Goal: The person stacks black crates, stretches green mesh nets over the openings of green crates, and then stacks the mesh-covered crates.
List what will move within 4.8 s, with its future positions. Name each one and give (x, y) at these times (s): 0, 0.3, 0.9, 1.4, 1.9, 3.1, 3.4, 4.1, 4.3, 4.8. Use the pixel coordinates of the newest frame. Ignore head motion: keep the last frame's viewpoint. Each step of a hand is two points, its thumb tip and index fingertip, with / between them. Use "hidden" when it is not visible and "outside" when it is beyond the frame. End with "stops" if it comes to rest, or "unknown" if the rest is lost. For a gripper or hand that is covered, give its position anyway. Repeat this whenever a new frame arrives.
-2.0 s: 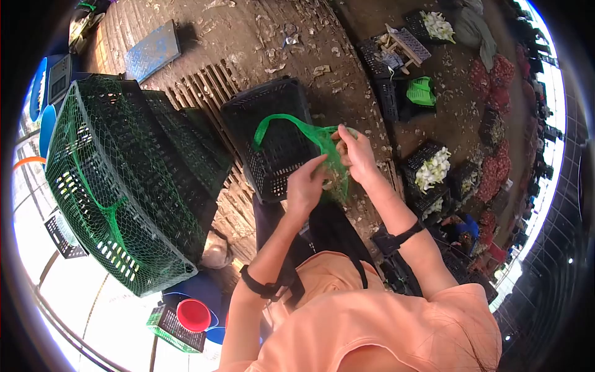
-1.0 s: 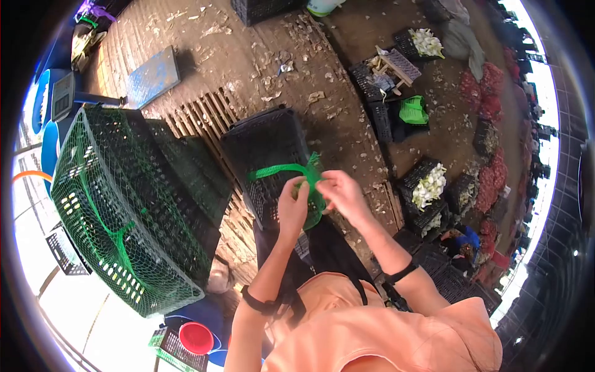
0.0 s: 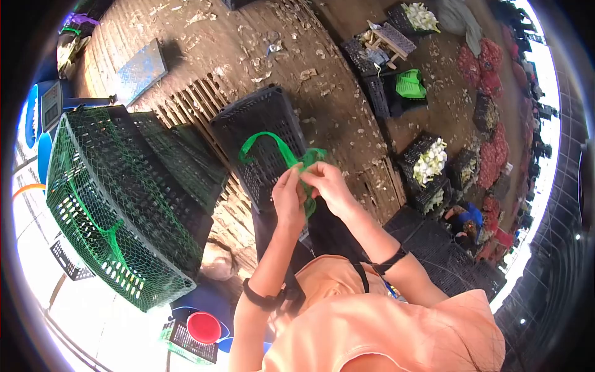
green mesh net: (294, 160) (300, 162) (270, 170) (290, 155) (267, 141) (250, 117) (250, 112) (260, 133) stops
left hand: (293, 170)/(300, 166) (250, 169)/(255, 166) (291, 171)/(286, 170) (255, 193)/(251, 192) (221, 161)/(224, 160) (202, 125)/(194, 117) (199, 125)/(192, 117) (227, 172)/(234, 177) (226, 182)/(230, 189) (232, 194)/(236, 200)
right hand: (304, 173)/(306, 176) (363, 165)/(361, 165) (291, 189)/(306, 167) (339, 122)/(335, 124) (332, 101)/(329, 106) (305, 76)/(303, 68) (304, 66)/(303, 57) (318, 101)/(316, 106) (326, 104)/(323, 111) (312, 85)/(309, 92)

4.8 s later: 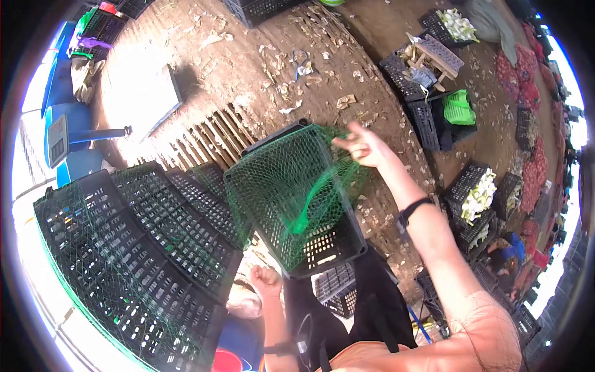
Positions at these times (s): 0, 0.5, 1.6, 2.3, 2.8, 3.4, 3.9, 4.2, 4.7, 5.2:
green mesh net: (294, 191) (295, 201) (294, 209) (296, 204) (294, 203) (298, 207) stops
left hand: (254, 266)/(259, 274) (262, 269)/(267, 282) (270, 265)/(276, 264) (237, 197)/(243, 194) (251, 198)/(242, 197) (273, 235)/(259, 234) (350, 289)/(350, 284) unknown
right hand: (355, 128)/(351, 138) (378, 167)/(374, 176) (361, 228)/(361, 232) (355, 136)/(352, 136) (335, 117)/(337, 126) (344, 183)/(345, 186) (375, 228)/(375, 219) (456, 267)/(453, 268) (469, 278)/(463, 284) (522, 179)/(518, 188)

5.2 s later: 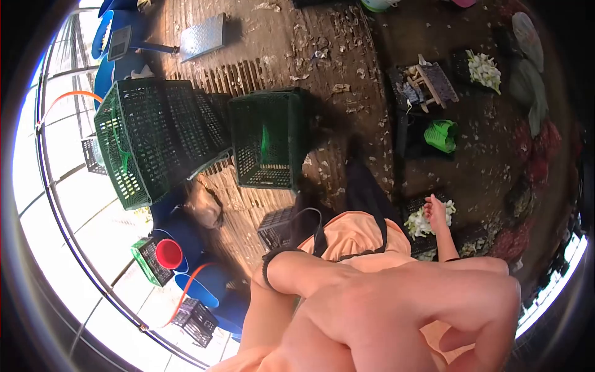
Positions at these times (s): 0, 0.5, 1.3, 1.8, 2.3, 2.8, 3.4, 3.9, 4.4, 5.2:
green mesh net: (266, 141) (266, 141) (264, 140) (275, 191) (314, 236) (357, 265) (377, 264) (351, 268) (282, 272) (218, 265)
black plastic crate: (268, 140) (268, 140) (268, 138) (294, 170) (320, 217) (351, 244) (370, 249) (346, 254) (285, 260) (222, 257)
black plastic crate: hidden hidden (264, 89) (264, 89) (272, 134) (263, 208) (263, 248) (278, 258) (278, 258) hidden
left hand: outside (450, 131)/(473, 122) (282, 122)/(291, 120) (309, 180)/(309, 177) (343, 223)/(345, 217) (381, 246)/(383, 238) (397, 240)/(396, 237) (370, 251)/(370, 246) (312, 260)/(312, 257) (258, 275)/(258, 275)
right hand: (433, 194)/(427, 199) (438, 134)/(435, 139) (372, 40)/(375, 45) (303, 75)/(306, 68) (281, 103)/(280, 99) (252, 185)/(252, 181) (266, 266)/(264, 262) (277, 230)/(278, 223) (266, 82)/(276, 81) (191, 237)/(207, 228)

